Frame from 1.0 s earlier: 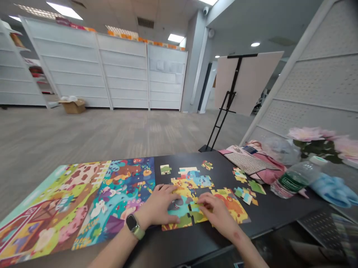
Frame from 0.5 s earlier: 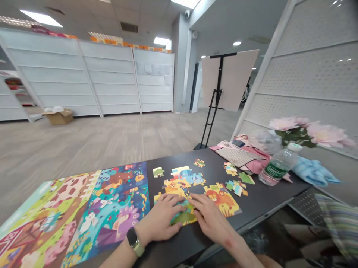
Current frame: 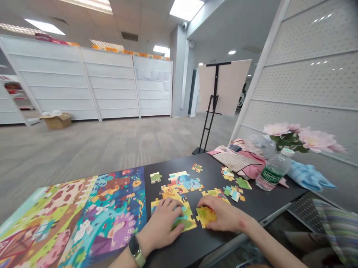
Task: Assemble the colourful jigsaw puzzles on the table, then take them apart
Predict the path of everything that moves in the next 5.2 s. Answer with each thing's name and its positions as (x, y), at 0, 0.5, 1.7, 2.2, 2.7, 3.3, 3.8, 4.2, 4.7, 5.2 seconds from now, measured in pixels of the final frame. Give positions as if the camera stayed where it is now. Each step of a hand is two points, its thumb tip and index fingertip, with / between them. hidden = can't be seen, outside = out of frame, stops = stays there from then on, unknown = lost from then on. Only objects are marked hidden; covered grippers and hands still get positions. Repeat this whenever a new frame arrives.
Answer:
lion puzzle section: (212, 208) (209, 206) (208, 204) (204, 206) (206, 205) (207, 204) (206, 202) stops
left hand: (183, 227)/(183, 219) (183, 229)/(186, 218) (185, 230)/(198, 221) (191, 234)/(198, 221) (200, 242)/(204, 226) (199, 242)/(203, 228) (197, 228)/(198, 215) (193, 231)/(199, 214) (203, 227)/(205, 216) (201, 225)/(210, 218)
right hand: (209, 228)/(198, 209) (206, 228)/(194, 219) (218, 192)/(214, 186) (203, 205)/(200, 193) (211, 201)/(204, 192) (213, 202)/(201, 193) (211, 208)/(205, 194) (208, 209)/(204, 194) (206, 209)/(204, 195) (210, 204)/(204, 195)

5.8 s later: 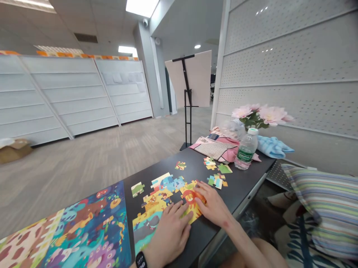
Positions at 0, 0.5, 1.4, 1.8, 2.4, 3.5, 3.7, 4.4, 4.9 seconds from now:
blue and green edge puzzle piece: (215, 182) (215, 182) (218, 188) (203, 186) (177, 199) (185, 188) (187, 179) stops
left hand: (189, 226)/(197, 217) (186, 208)/(189, 195) (175, 202)/(176, 191) (162, 214)/(163, 202) (161, 213)/(162, 203) (169, 230)/(162, 204) (166, 238)/(161, 208) stops
right hand: (196, 200)/(191, 189) (190, 202)/(188, 189) (223, 194)/(220, 190) (203, 188)/(203, 180) (177, 196)/(181, 197) (187, 185)/(188, 180) (187, 177)/(187, 174) (185, 180)/(186, 178) (186, 178)/(186, 179)

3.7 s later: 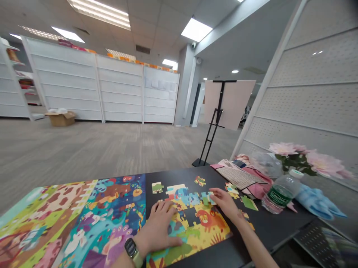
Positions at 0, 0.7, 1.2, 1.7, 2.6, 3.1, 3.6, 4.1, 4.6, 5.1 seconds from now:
blue and green edge puzzle piece: (208, 198) (206, 199) (206, 198) (206, 198) (206, 197) (192, 185) (190, 186) (191, 190) stops
orange and olive edge puzzle piece: (248, 221) (248, 221) (248, 221) (248, 221) (248, 221) (248, 221) (248, 221) (248, 221) (245, 222) (236, 206)
left hand: (182, 250)/(179, 217) (181, 247)/(179, 217) (181, 247)/(179, 217) (181, 246)/(180, 216) (182, 249)/(180, 216) (185, 246)/(180, 214) (185, 246)/(180, 214) (182, 248)/(180, 216) (181, 245)/(179, 220) (171, 222)/(174, 206)
right hand: (210, 196)/(208, 193) (205, 198)/(206, 197) (206, 197)/(205, 198) (204, 197)/(202, 198) (204, 199)/(204, 192) (193, 183)/(191, 179) (188, 185)/(185, 183) (198, 183)/(195, 182) (255, 233)/(244, 212) (233, 209)/(232, 198)

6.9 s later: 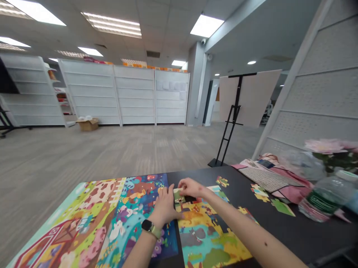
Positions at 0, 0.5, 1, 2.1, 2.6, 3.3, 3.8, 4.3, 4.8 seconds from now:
cream, green and red edge puzzle piece: (261, 194) (261, 194) (260, 192) (235, 180) (191, 192) stops
left hand: (181, 218)/(174, 187) (181, 212)/(182, 204) (183, 212)/(182, 199) (184, 212)/(186, 199) (185, 214)/(184, 199) (182, 208)/(182, 194) (178, 204)/(182, 190) (178, 202)/(183, 191) (179, 201)/(182, 194)
right hand: (181, 195)/(179, 190) (200, 182)/(198, 179) (253, 192)/(253, 189) (233, 179)/(232, 179) (190, 188)/(190, 189) (192, 190)/(190, 190) (192, 190)/(190, 190) (195, 185)/(193, 187) (193, 197)/(190, 189)

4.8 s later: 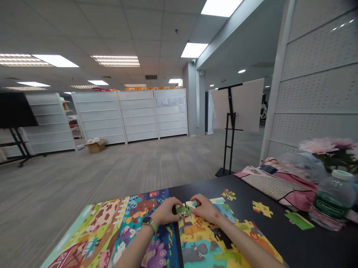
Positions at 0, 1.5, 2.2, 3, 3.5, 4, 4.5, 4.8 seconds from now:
orange and green patterned puzzle piece: (229, 195) (233, 199) (240, 208) (237, 212) stops
yellow puzzle piece: (262, 209) (262, 209) (262, 209) (262, 209) (256, 206) (259, 209) (225, 232) (220, 234)
left hand: (181, 216)/(183, 208) (202, 242)/(198, 218) stops
right hand: (195, 211)/(192, 203) (228, 193)/(229, 192) (240, 205)/(238, 202) (239, 210)/(238, 205) (251, 206)/(246, 201) (260, 216)/(261, 208) (227, 231)/(225, 225) (226, 234)/(223, 228)

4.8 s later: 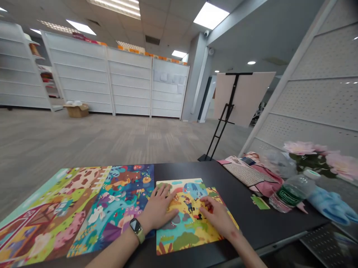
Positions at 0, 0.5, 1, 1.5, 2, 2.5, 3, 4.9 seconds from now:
green corner puzzle piece: (260, 202) (260, 202) (260, 202) (252, 201) (211, 181) (211, 183) stops
left hand: (178, 211)/(178, 192) (178, 211)/(178, 192) (177, 211)/(178, 193) (210, 238)/(210, 214) (196, 222)/(202, 214) (198, 228)/(204, 214) (211, 253)/(207, 218) (199, 248)/(190, 227)
right hand: (201, 208)/(200, 203) (199, 206)/(196, 203) (203, 204)/(198, 199) (250, 205)/(253, 203) (212, 179)/(208, 172) (208, 183)/(206, 183) (213, 181)/(209, 177) unknown

